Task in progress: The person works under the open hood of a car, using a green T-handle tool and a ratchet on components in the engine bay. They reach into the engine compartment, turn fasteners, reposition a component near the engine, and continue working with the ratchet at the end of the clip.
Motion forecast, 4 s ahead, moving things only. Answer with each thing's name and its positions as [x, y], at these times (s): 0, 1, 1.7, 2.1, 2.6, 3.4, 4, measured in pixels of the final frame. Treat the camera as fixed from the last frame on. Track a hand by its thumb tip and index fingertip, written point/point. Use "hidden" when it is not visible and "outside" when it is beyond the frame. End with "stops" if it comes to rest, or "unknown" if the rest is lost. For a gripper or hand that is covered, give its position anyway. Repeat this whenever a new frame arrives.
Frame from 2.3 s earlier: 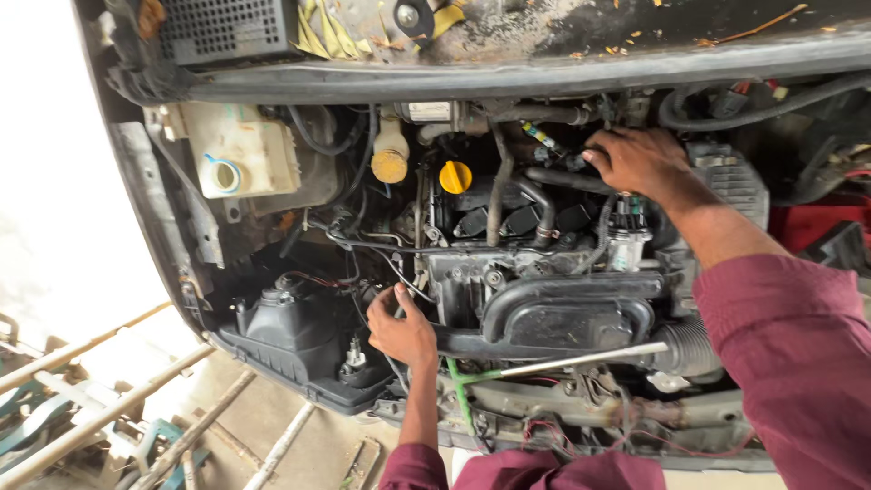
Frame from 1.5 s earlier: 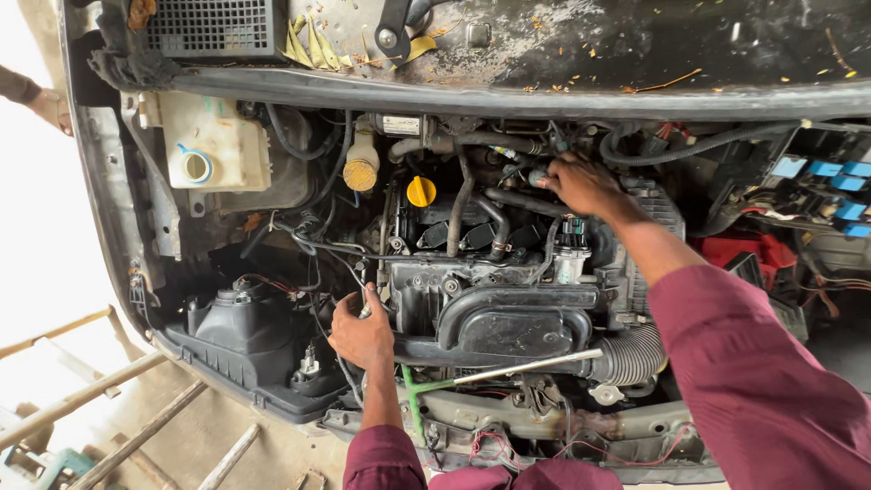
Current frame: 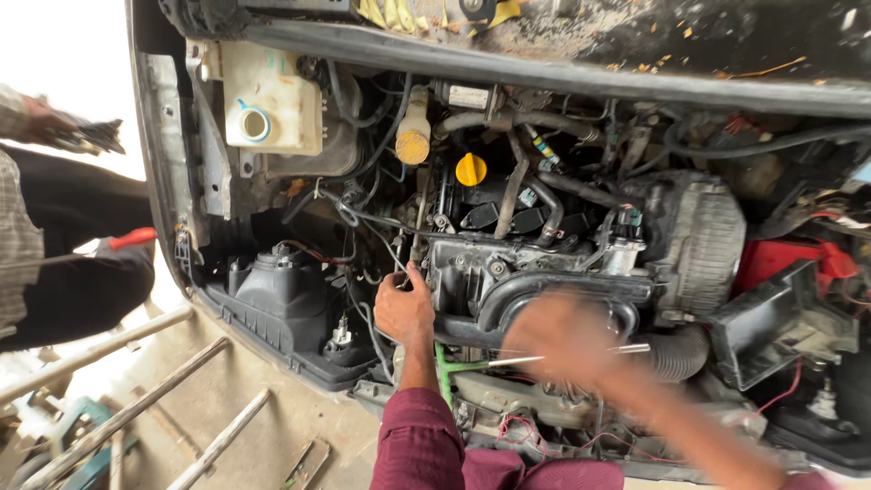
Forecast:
green T-handle socket wrench: [501, 362] [661, 420] [554, 248] [521, 253] [522, 256] [508, 234] [453, 294]
left hand: [411, 263]/[402, 277] [424, 270]/[415, 283] [422, 272]/[417, 285] [424, 271]/[418, 283] [427, 270]/[422, 284] [430, 271]/[427, 285] [89, 158]/[120, 119]
right hand: [528, 342]/[527, 333] [608, 426]/[626, 398] [563, 215]/[557, 248] [528, 223]/[524, 254] [527, 223]/[528, 257] [518, 207]/[524, 207] [442, 278]/[429, 265]

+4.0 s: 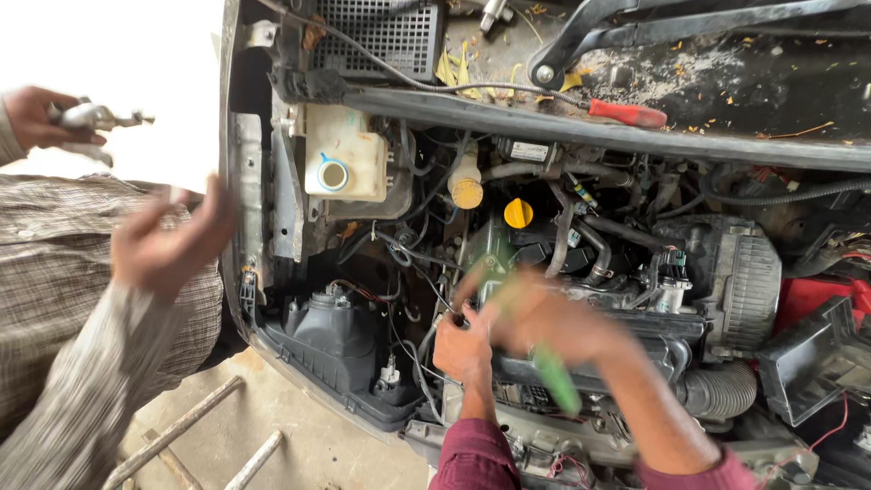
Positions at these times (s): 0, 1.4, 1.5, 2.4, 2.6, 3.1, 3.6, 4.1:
green T-handle socket wrench: [524, 327] [563, 276] [545, 280] [562, 278] [567, 260] [560, 281] [587, 228] [541, 280]
left hand: [175, 202]/[210, 166] [462, 303]/[448, 303] [474, 304]/[452, 290] [567, 280]/[567, 250] [533, 222]/[566, 195] [539, 317]/[539, 260] [559, 271]/[569, 229] [548, 290]/[554, 269]
right hand: [505, 311]/[494, 299] [542, 274]/[553, 274] [536, 277]/[540, 271] [557, 298]/[575, 247] [564, 286]/[556, 247] [628, 208]/[588, 175] [575, 247]/[555, 216] [540, 277]/[526, 264]

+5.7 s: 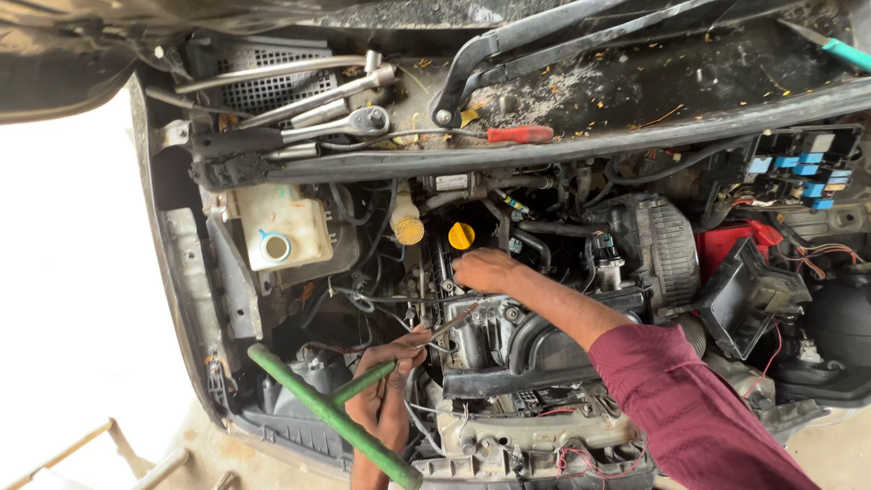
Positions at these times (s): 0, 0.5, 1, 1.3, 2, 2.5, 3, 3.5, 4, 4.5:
green T-handle socket wrench: [357, 388] [380, 413] [393, 417] [397, 419] [400, 422] [402, 420] [406, 419] [400, 408] [403, 359] [511, 293]
left hand: [404, 359]/[412, 351] [416, 387]/[422, 380] [425, 389]/[433, 383] [428, 391]/[436, 383] [430, 390]/[440, 384] [433, 389]/[441, 383] [436, 385]/[442, 380] [424, 378]/[433, 372] [442, 327]/[451, 319] [525, 294]/[538, 281]
right hand: [478, 281]/[473, 283] [465, 285]/[473, 277] [468, 276]/[472, 276] [463, 278]/[465, 278] [468, 280]/[474, 279] [474, 280]/[474, 277] [468, 276]/[468, 277] [466, 266]/[478, 264] [599, 91]/[620, 82] [603, 90]/[615, 93]

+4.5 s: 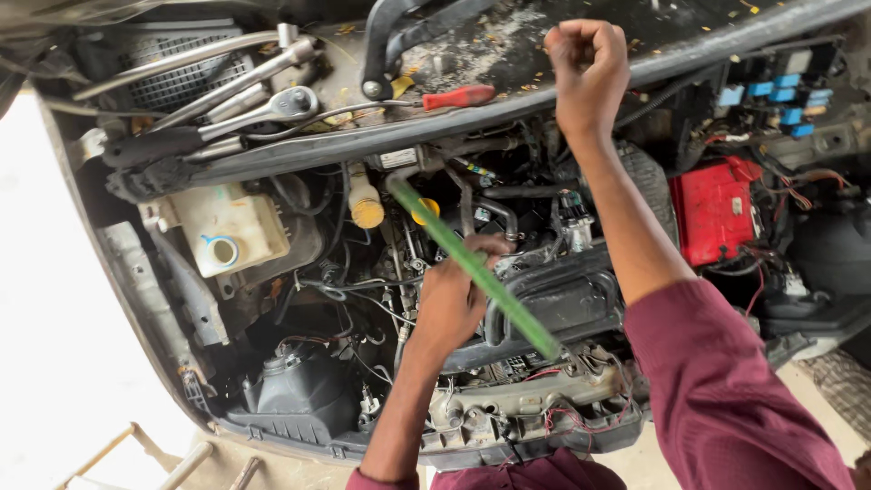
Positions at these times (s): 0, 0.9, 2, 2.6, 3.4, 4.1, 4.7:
green T-handle socket wrench: [472, 267] [497, 211] [501, 247] [466, 246] [481, 240] [491, 226] [503, 212]
left hand: [487, 265]/[499, 251] [496, 237]/[501, 218] [397, 285]/[421, 325] [462, 231]/[464, 185] [463, 250]/[462, 197] [484, 251]/[479, 206] [496, 256]/[497, 221]
right hand: [551, 30]/[566, 31] [500, 229]/[517, 221] [488, 241]/[505, 195] [499, 259]/[474, 236] [529, 168]/[481, 152] [495, 216]/[475, 175] [511, 186]/[497, 162]

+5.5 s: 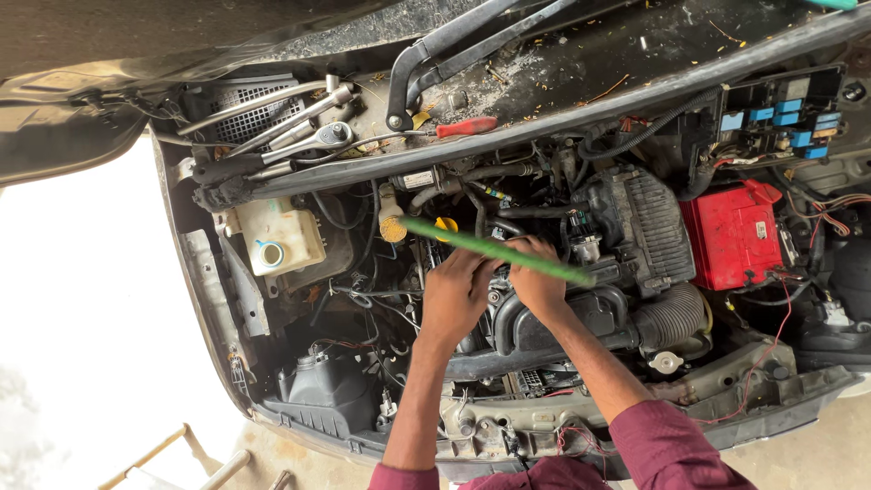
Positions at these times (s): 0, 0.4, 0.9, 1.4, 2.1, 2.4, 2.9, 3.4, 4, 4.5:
green T-handle socket wrench: [495, 252] [403, 385] [443, 421] [450, 417] [418, 357] [453, 287] [546, 214] [555, 223] [555, 163] [554, 203]
left hand: [489, 265]/[495, 251] [431, 371]/[432, 357] [456, 402]/[457, 396] [463, 399]/[463, 390] [445, 344]/[452, 327] [494, 277]/[504, 262] [538, 238]/[545, 226] [542, 240]/[548, 231] [549, 198]/[550, 203] [544, 230]/[544, 230]
right hand: [514, 261]/[509, 246] [503, 259]/[503, 264] [498, 255]/[497, 257] [531, 131]/[535, 129] [592, 244]/[594, 237] [595, 245]/[592, 243] [594, 253]/[590, 251] [594, 252]/[590, 251] [590, 239]/[587, 241] [589, 235]/[581, 235]

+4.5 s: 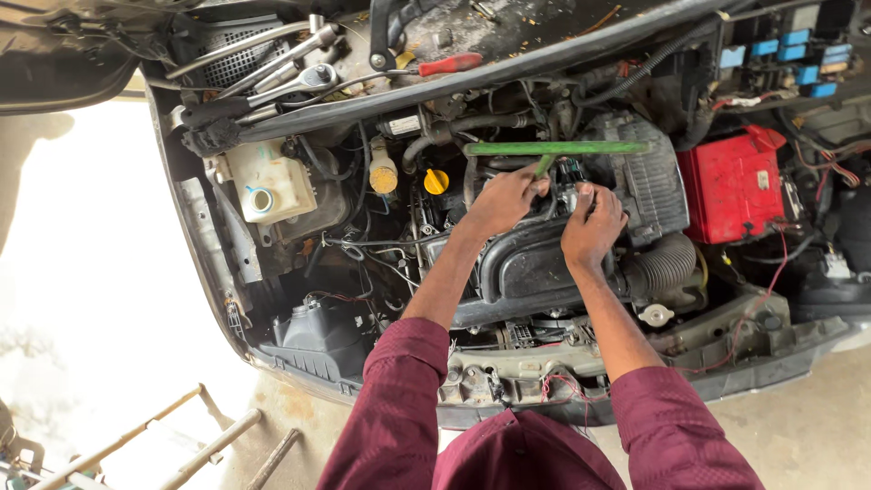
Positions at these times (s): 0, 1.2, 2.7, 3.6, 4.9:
green T-handle socket wrench: [550, 155] [545, 169] [526, 167] [513, 150] [532, 137]
left hand: [539, 184]/[539, 185] [508, 118]/[535, 101] [506, 151]/[532, 162] [522, 180]/[515, 168] [535, 168]/[521, 169]
right hand: [586, 190]/[579, 191] [489, 79]/[532, 90] [566, 144]/[552, 138] [475, 152]/[499, 140] [483, 151]/[518, 138]

